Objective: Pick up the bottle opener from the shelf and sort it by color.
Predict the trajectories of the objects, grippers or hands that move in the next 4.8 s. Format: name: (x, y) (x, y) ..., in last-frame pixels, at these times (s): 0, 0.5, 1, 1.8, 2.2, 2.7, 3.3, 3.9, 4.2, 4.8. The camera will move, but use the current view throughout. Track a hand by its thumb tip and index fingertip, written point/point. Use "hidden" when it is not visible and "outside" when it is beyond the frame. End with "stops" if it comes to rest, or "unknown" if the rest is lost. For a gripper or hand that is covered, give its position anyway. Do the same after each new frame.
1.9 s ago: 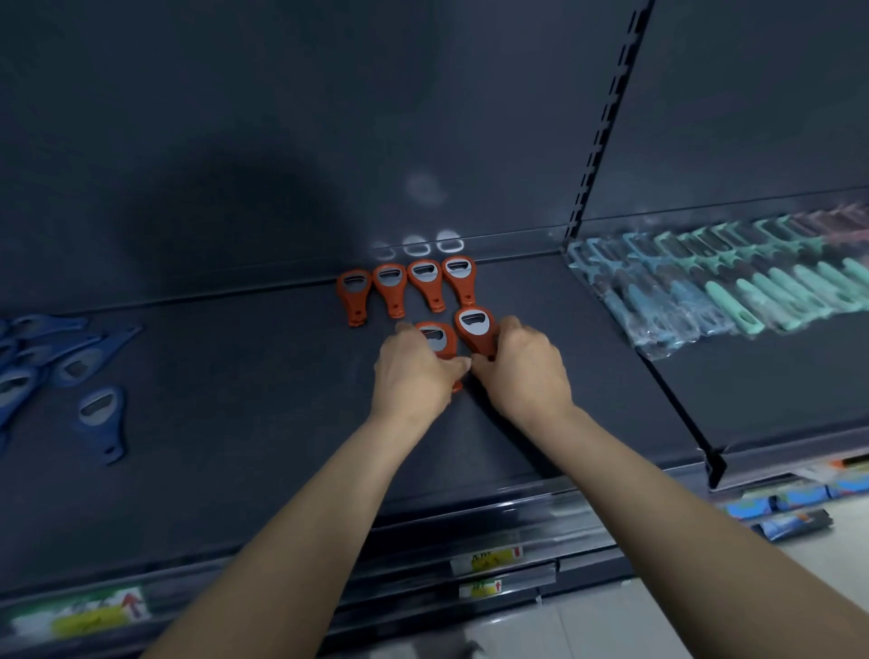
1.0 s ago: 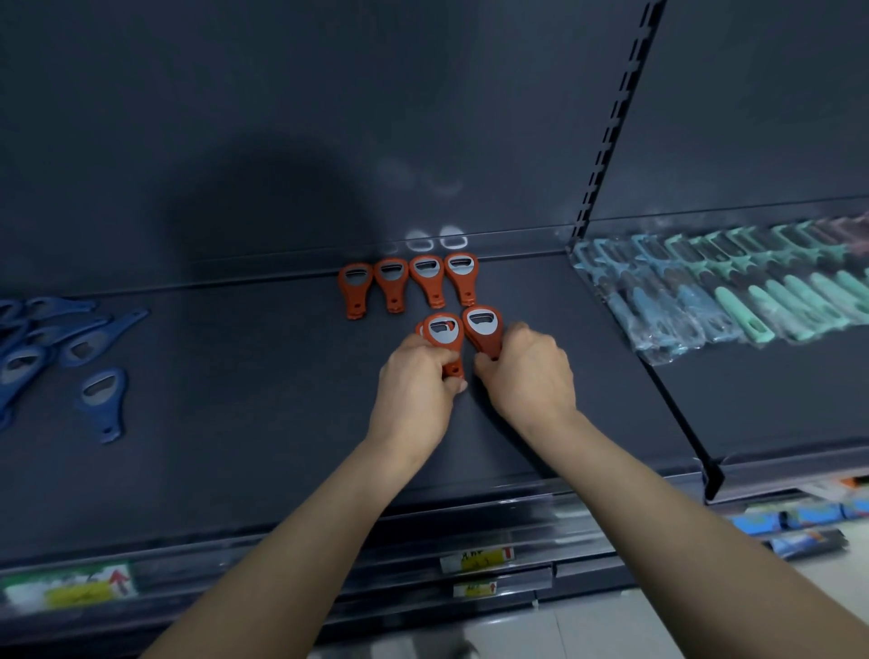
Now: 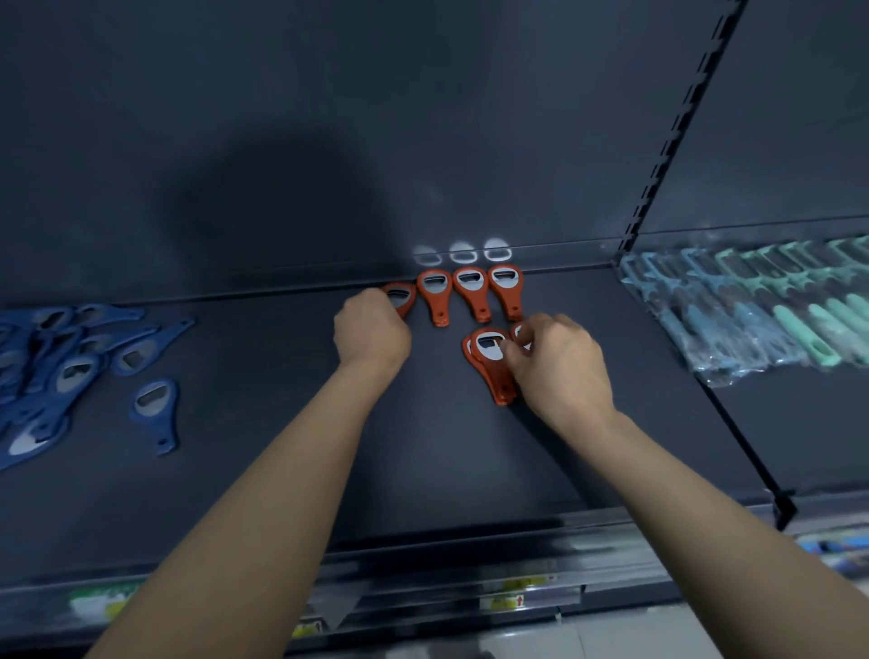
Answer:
orange bottle opener: (521, 334) (533, 342) (532, 343) (535, 345) (536, 347) (529, 345) (521, 353) stops
orange bottle opener: (398, 298) (435, 358) (446, 361) (451, 360) (452, 353) (450, 353) (428, 361) stops
small bunch of blue bottle openers: hidden hidden hidden hidden hidden hidden hidden hidden (37, 356) (58, 354)
left hand: (380, 329)/(384, 331) (426, 386)/(417, 376) (458, 395)/(450, 393) (464, 401)/(454, 385) (509, 400)/(518, 381) (471, 395)/(477, 381) (52, 407)/(34, 386) outside (16, 383)/outside outside
right hand: (509, 335)/(526, 339) (502, 370)/(512, 356) (509, 375)/(513, 366) (493, 370)/(521, 369) (544, 380)/(554, 369) (527, 364)/(532, 350) (157, 371)/(184, 347) (11, 389)/(74, 313) (10, 382)/(60, 331) (33, 347)/(73, 331)

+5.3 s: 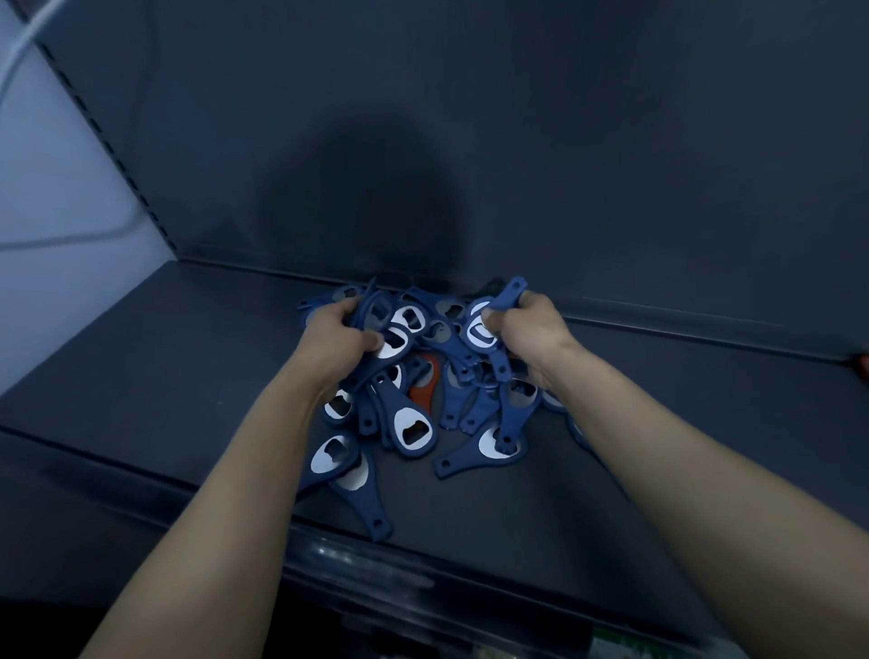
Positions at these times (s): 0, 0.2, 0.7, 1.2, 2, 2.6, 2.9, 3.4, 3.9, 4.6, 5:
small bunch of blue bottle openers: (489, 323) (494, 327) (512, 328) (700, 354) (796, 419) (784, 401) (760, 396) (783, 389) (780, 379) (805, 374) (827, 370)
bunch of blue bottle openers: (380, 336) (366, 332) (376, 335) (585, 367) (647, 378) (656, 378) (632, 374) (646, 378) (651, 383) (663, 382) (679, 390)
left hand: (380, 339)/(377, 302) (359, 335)/(363, 293) (376, 331)/(381, 308) (587, 365)/(599, 332) (652, 365)/(676, 347) (663, 371)/(687, 350) (644, 365)/(656, 341) (658, 371)/(668, 345) (664, 377)/(672, 350) (673, 379)/(682, 353) (688, 386)/(692, 353)
right hand: (482, 308)/(484, 307) (488, 314)/(487, 314) (509, 317)/(510, 308) (691, 349)/(706, 324) (785, 410)/(807, 407) (802, 389)/(784, 373) (763, 417)/(741, 396) (779, 418)/(749, 394) (784, 400)/(798, 402) (809, 396)/(824, 402) (808, 383)/(838, 397)

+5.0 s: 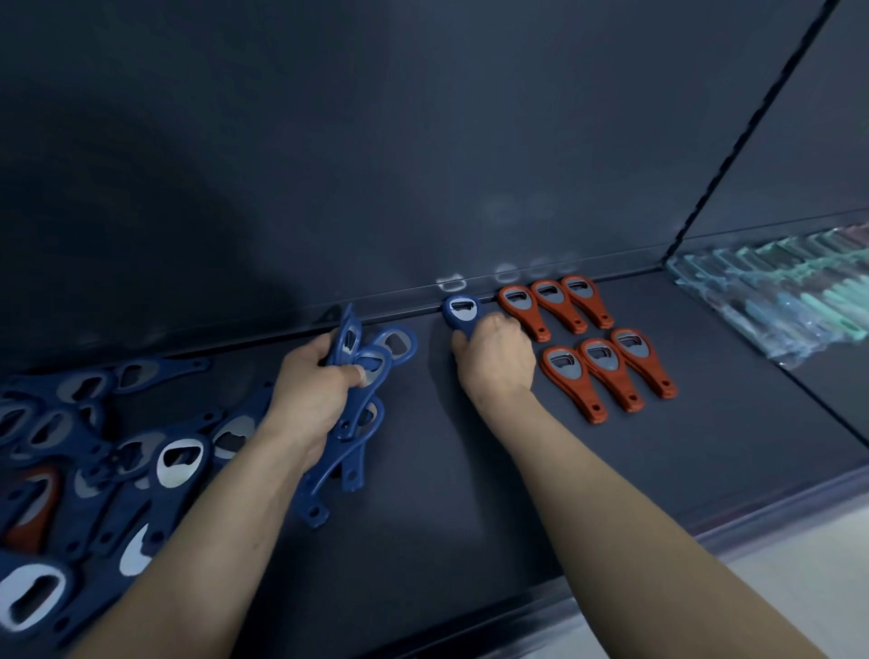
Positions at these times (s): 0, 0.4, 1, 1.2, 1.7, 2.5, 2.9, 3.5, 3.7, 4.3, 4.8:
bunch of blue bottle openers: (360, 380) (364, 377) (361, 374) (356, 376) (346, 379) (345, 363) (370, 356) (352, 353) (360, 350) (298, 368) (291, 394)
blue bottle opener: hidden (375, 377) (417, 373) (435, 374) (430, 369) (416, 319) (417, 322) stops
blue bottle opener: hidden hidden (383, 347) (378, 354) (372, 359) (371, 346) (400, 324) (403, 323) (413, 326) stops
blue bottle opener: hidden hidden hidden hidden hidden hidden hidden hidden (381, 419) (326, 494) (326, 494)
left hand: (364, 375)/(363, 339) (375, 364)/(375, 336) (373, 383)/(363, 334) (362, 387)/(351, 333) (353, 392)/(345, 342) (354, 379)/(347, 330) (386, 382)/(371, 329) (369, 369)/(361, 332) (375, 369)/(381, 343) (287, 378)/(289, 345) (299, 405)/(282, 364)
right hand: (463, 329)/(488, 331) (381, 355)/(397, 373) (426, 349)/(422, 344) (448, 350)/(445, 343) (428, 374)/(451, 369) (408, 312)/(418, 352) (411, 328)/(419, 322) (393, 317)/(397, 327) (366, 347)/(371, 349) (347, 414)/(371, 402) (360, 417)/(384, 412)

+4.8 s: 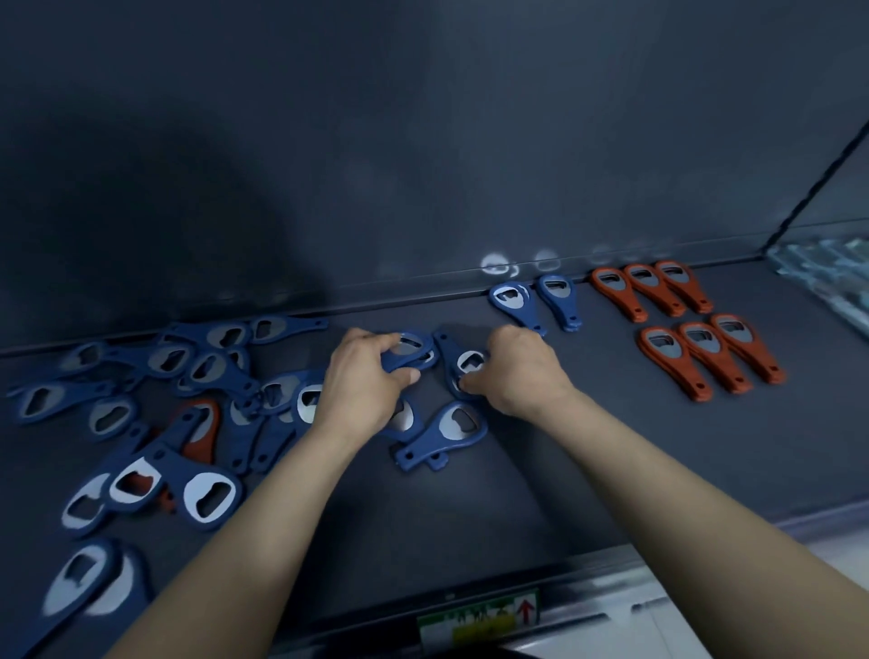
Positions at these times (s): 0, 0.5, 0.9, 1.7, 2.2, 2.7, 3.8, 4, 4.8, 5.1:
bunch of blue bottle openers: (405, 353) (381, 356) (361, 358) (348, 364) (367, 357) (369, 356) (425, 319) (430, 314) (438, 307) (438, 308)
pair of blue bottle openers: (462, 364) (457, 362) (453, 362) (457, 380) (470, 385) (486, 351) (478, 307) (479, 308) (481, 311) (480, 301)
left hand: (413, 363)/(395, 326) (369, 374)/(372, 336) (349, 380)/(343, 343) (332, 384)/(323, 382) (361, 367)/(341, 369) (350, 366)/(325, 372) (428, 331)/(406, 317) (457, 332)/(422, 319) (449, 346)/(442, 324) (486, 338)/(494, 315)
right hand: (468, 378)/(495, 373) (461, 369)/(442, 330) (482, 365)/(420, 333) (466, 383)/(445, 346) (492, 392)/(473, 365) (492, 368)/(523, 372) (478, 330)/(502, 331) (479, 330)/(502, 331) (532, 330)/(533, 319) (533, 325)/(534, 320)

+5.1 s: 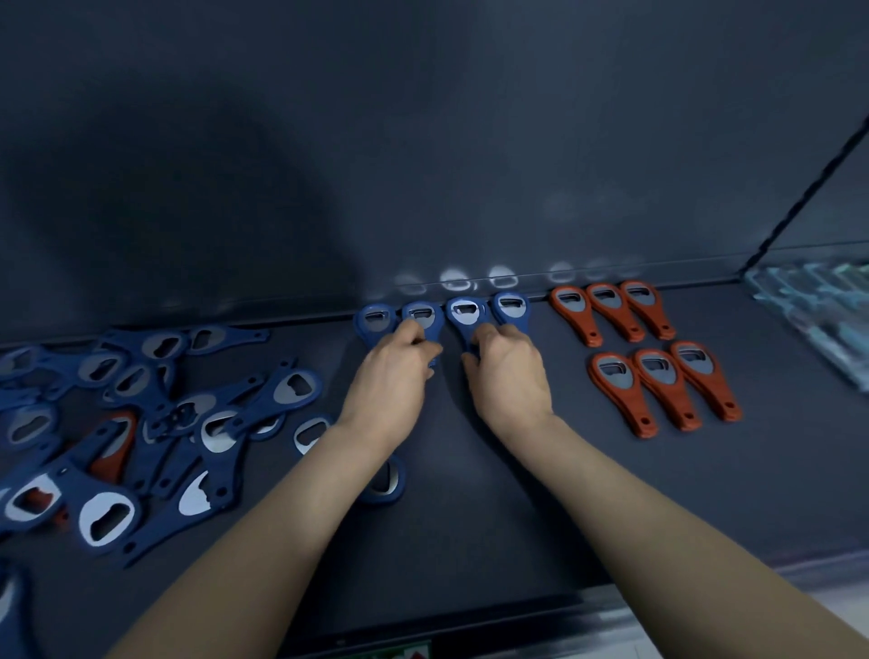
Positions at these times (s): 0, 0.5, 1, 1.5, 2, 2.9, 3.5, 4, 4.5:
blue bottle opener: (384, 480) (384, 480) (384, 480) (384, 480) (384, 480) (322, 403) (295, 402) (294, 403) (285, 407)
blue bottle opener: (315, 438) (315, 438) (315, 438) hidden hidden (297, 450) (295, 452) (310, 459) (297, 470)
pair of blue bottle openers: hidden hidden hidden hidden hidden hidden (134, 452) (130, 506) (110, 487)
left hand: (424, 359)/(436, 334) (423, 356)/(434, 338) (385, 365)/(384, 351) (373, 361)/(380, 354) (345, 363)/(354, 347) (255, 441)/(224, 416) (116, 481)/(112, 460) (160, 540)/(110, 550) (132, 516)/(125, 521)
right hand: (475, 347)/(479, 341) (482, 346)/(480, 335) (429, 354)/(432, 343) (434, 359)/(430, 349) (362, 441)/(372, 411) (306, 418)/(311, 418) (265, 438)/(289, 385) (281, 452)/(310, 403) (258, 458)/(272, 420)

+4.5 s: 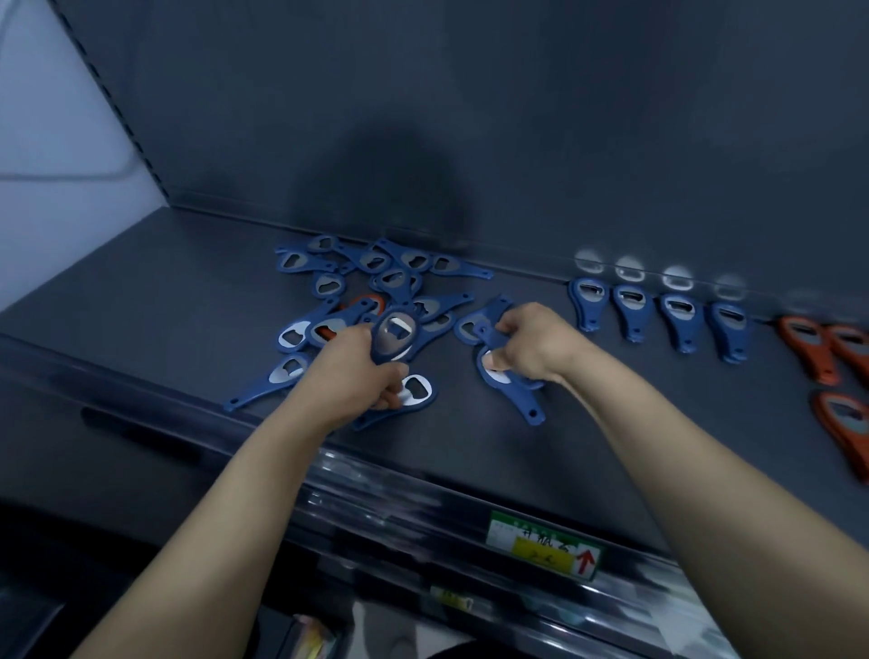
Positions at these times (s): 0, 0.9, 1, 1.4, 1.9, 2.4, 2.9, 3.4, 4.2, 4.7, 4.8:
blue bottle opener: (493, 336) (749, 416) (743, 414) (734, 386) (766, 374) (759, 410) (739, 422) (775, 414) (776, 423) (765, 416) (765, 415)
blue bottle opener: (509, 380) (765, 472) (769, 461) (749, 430) (761, 433) (761, 433) (739, 430) (776, 421) (777, 430) (765, 423) (766, 422)
pair of blue bottle openers: (394, 337) (659, 398) (666, 395) (655, 393) (630, 382) (622, 381) (616, 392) (668, 388) (674, 382) (669, 375) (666, 375)
left hand: (400, 363)/(396, 363) (647, 416)/(651, 414) (656, 410)/(652, 411) (641, 398)/(641, 380) (613, 375)/(599, 361) (603, 377)/(593, 364) (599, 405)/(590, 392) (677, 418)/(652, 397) (688, 428)/(691, 406) (656, 410)/(666, 408) (656, 414)/(659, 413)
right hand: (481, 360)/(491, 339) (747, 441)/(740, 431) (752, 438)/(728, 420) (733, 405)/(710, 387) (765, 380)/(739, 350) (776, 418)/(793, 407) (770, 436)/(765, 409) (772, 438)/(805, 444) (820, 481)/(807, 449) (782, 453)/(796, 454) (783, 449)/(798, 452)

